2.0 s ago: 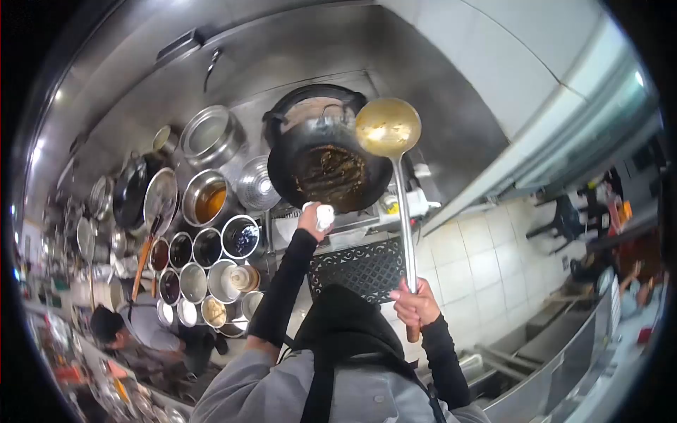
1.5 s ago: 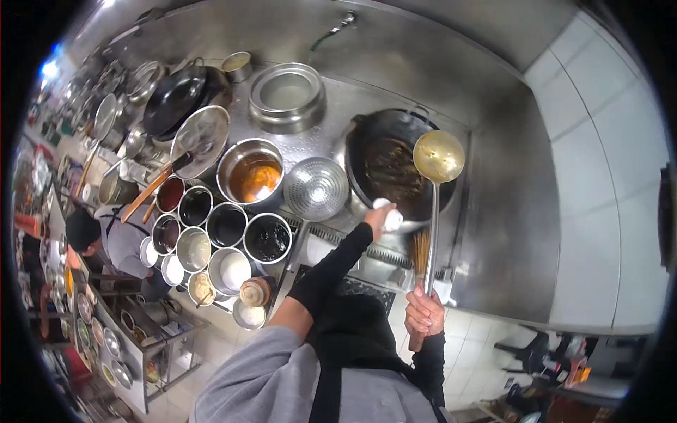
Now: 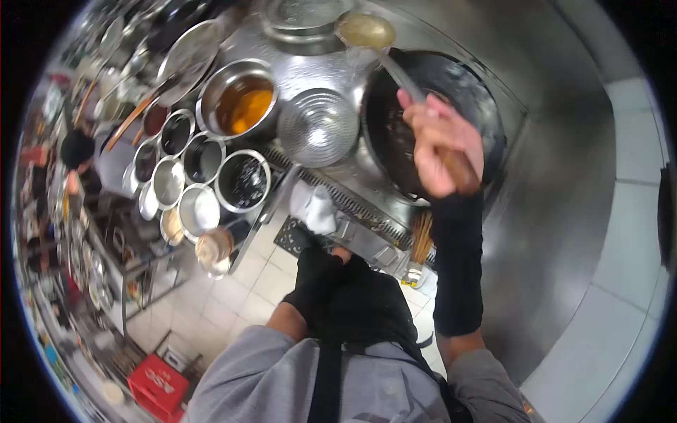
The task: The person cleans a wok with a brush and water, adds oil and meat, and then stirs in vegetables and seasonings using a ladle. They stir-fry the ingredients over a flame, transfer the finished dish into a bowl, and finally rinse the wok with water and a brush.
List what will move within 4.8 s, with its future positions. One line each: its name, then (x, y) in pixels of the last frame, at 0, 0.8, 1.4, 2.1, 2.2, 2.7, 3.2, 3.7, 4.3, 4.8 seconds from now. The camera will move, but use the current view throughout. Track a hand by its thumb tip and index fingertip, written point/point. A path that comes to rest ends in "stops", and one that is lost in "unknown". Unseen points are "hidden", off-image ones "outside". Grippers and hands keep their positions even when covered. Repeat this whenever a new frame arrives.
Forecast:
long metal ladle with wooden grip: (402, 81) (478, 137) (291, 12) (310, 92) (358, 155) (471, 230) (315, 18) (298, 21) (424, 145) (480, 189)
left hand: (349, 249)/(347, 252) (358, 243)/(356, 250) (284, 267)/(283, 263) (315, 278)/(305, 272) (327, 286)/(315, 277) (329, 294)/(326, 287) (278, 268)/(288, 256) (266, 245)/(280, 231) (363, 296)/(392, 269) (438, 271)/(444, 235)
right hand: (436, 99)/(407, 90) (445, 224)/(451, 214) (284, 30)/(285, 36) (294, 141)/(309, 161) (331, 219)/(340, 235) (409, 301)/(420, 297) (307, 52)/(313, 56) (302, 31)/(300, 35) (399, 211)/(397, 199) (430, 237)/(439, 233)

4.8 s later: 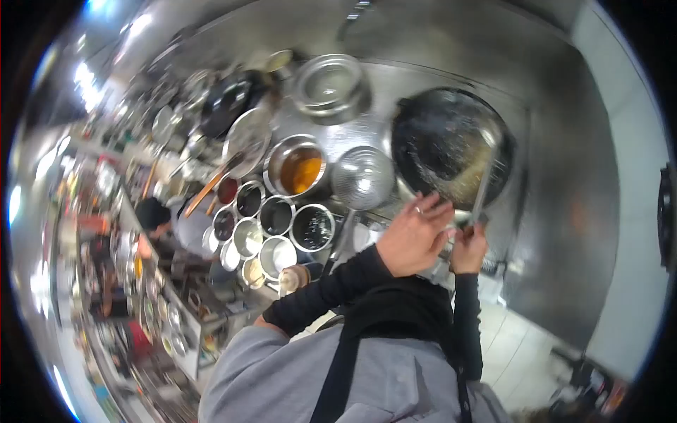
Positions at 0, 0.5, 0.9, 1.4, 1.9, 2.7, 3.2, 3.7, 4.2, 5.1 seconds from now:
long metal ladle with wooden grip: (486, 180) (428, 192) (422, 186) (407, 186) (414, 189) (441, 170) (432, 170) (427, 198) (461, 241) (470, 286)
bamboo wok brush: (472, 247) (473, 246) (475, 253) (469, 191) (442, 156) (460, 140) (445, 152) (466, 132) (426, 166) (448, 137)
left hand: (452, 234)/(452, 210) (421, 219)/(430, 228) (415, 202)/(420, 204) (414, 207)/(413, 217) (409, 195)/(414, 200) (404, 182)/(426, 183) (411, 191)/(422, 190) (396, 253)/(400, 224) (423, 281)/(436, 253) (459, 317)/(455, 315)
right hand: (460, 230)/(466, 226) (454, 272)/(471, 271) (467, 279)/(468, 280) (484, 209)/(489, 190) (462, 175)/(462, 156) (462, 169)/(462, 150) (457, 171)/(461, 158) (471, 143)/(477, 136) (435, 173)/(443, 167) (447, 146)/(456, 143)

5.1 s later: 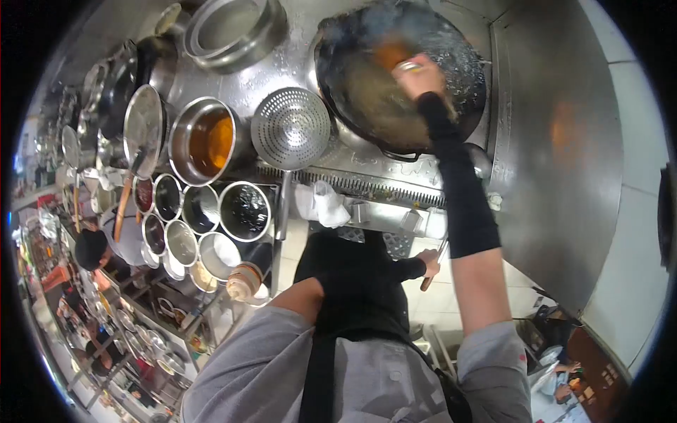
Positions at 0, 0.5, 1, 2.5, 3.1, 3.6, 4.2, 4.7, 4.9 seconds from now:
black wok: (402, 78) (402, 78) (402, 78) (402, 78) (402, 78) (403, 75) (387, 94) (392, 99) (403, 94)
long metal ladle with wooden grip: (445, 235) (461, 213) stops
white cloth: (322, 204) (324, 201) (330, 219) (326, 249) (351, 198) (400, 156) (359, 187) (346, 196) (351, 182)
bamboo wok brush: (397, 59) (409, 51) (426, 59) (462, 75) (411, 139) (529, 123) (445, 150) (409, 171) (411, 168)
left hand: (438, 268)/(432, 266) (334, 205)/(305, 188) (322, 218)/(327, 211) (311, 244)/(354, 213) (358, 180)/(366, 181) (407, 161)/(401, 150) (359, 182)/(359, 186) (358, 198)/(350, 202) (364, 188)/(347, 186)
right hand: (400, 73)/(412, 67) (408, 71)/(418, 64) (424, 86)/(433, 76) (461, 111)/(465, 90) (448, 156)/(447, 142) (538, 174)/(556, 160) (471, 202)/(482, 182) (438, 212)/(443, 192) (440, 203)/(443, 186)

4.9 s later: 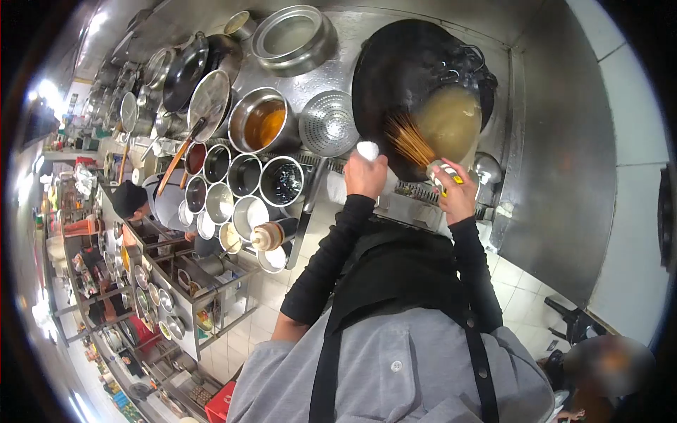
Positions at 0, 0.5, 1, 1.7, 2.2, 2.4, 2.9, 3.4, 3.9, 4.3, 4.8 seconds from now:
black wok: (422, 100) (456, 97) (427, 96) (416, 92) (416, 92) (416, 92) (416, 92) (416, 92) (416, 92) (416, 92) (446, 105)
white cloth: (370, 157) (389, 142) (359, 150) (369, 182) (351, 188) (346, 193) stops
bamboo wok brush: (420, 151) (437, 141) (436, 144) (454, 195) stops
left hand: (379, 158)/(367, 158) (404, 154)/(385, 134) (370, 143)/(363, 143) (378, 168)/(373, 167) (358, 193)/(334, 177) (349, 214)/(328, 197) (352, 261)/(343, 264) (368, 277)/(359, 275) (448, 322)/(460, 310) (472, 345)/(483, 333) (428, 144)/(419, 136)
right hand: (437, 169)/(442, 161) (465, 172)/(463, 164) (466, 180)/(469, 166) (443, 235)/(452, 234) (424, 225)/(421, 222) (430, 220)/(426, 218) (431, 218)/(425, 217) (413, 239)/(414, 237) (401, 249)/(400, 247) (403, 250)/(404, 249) (428, 222)/(424, 217)

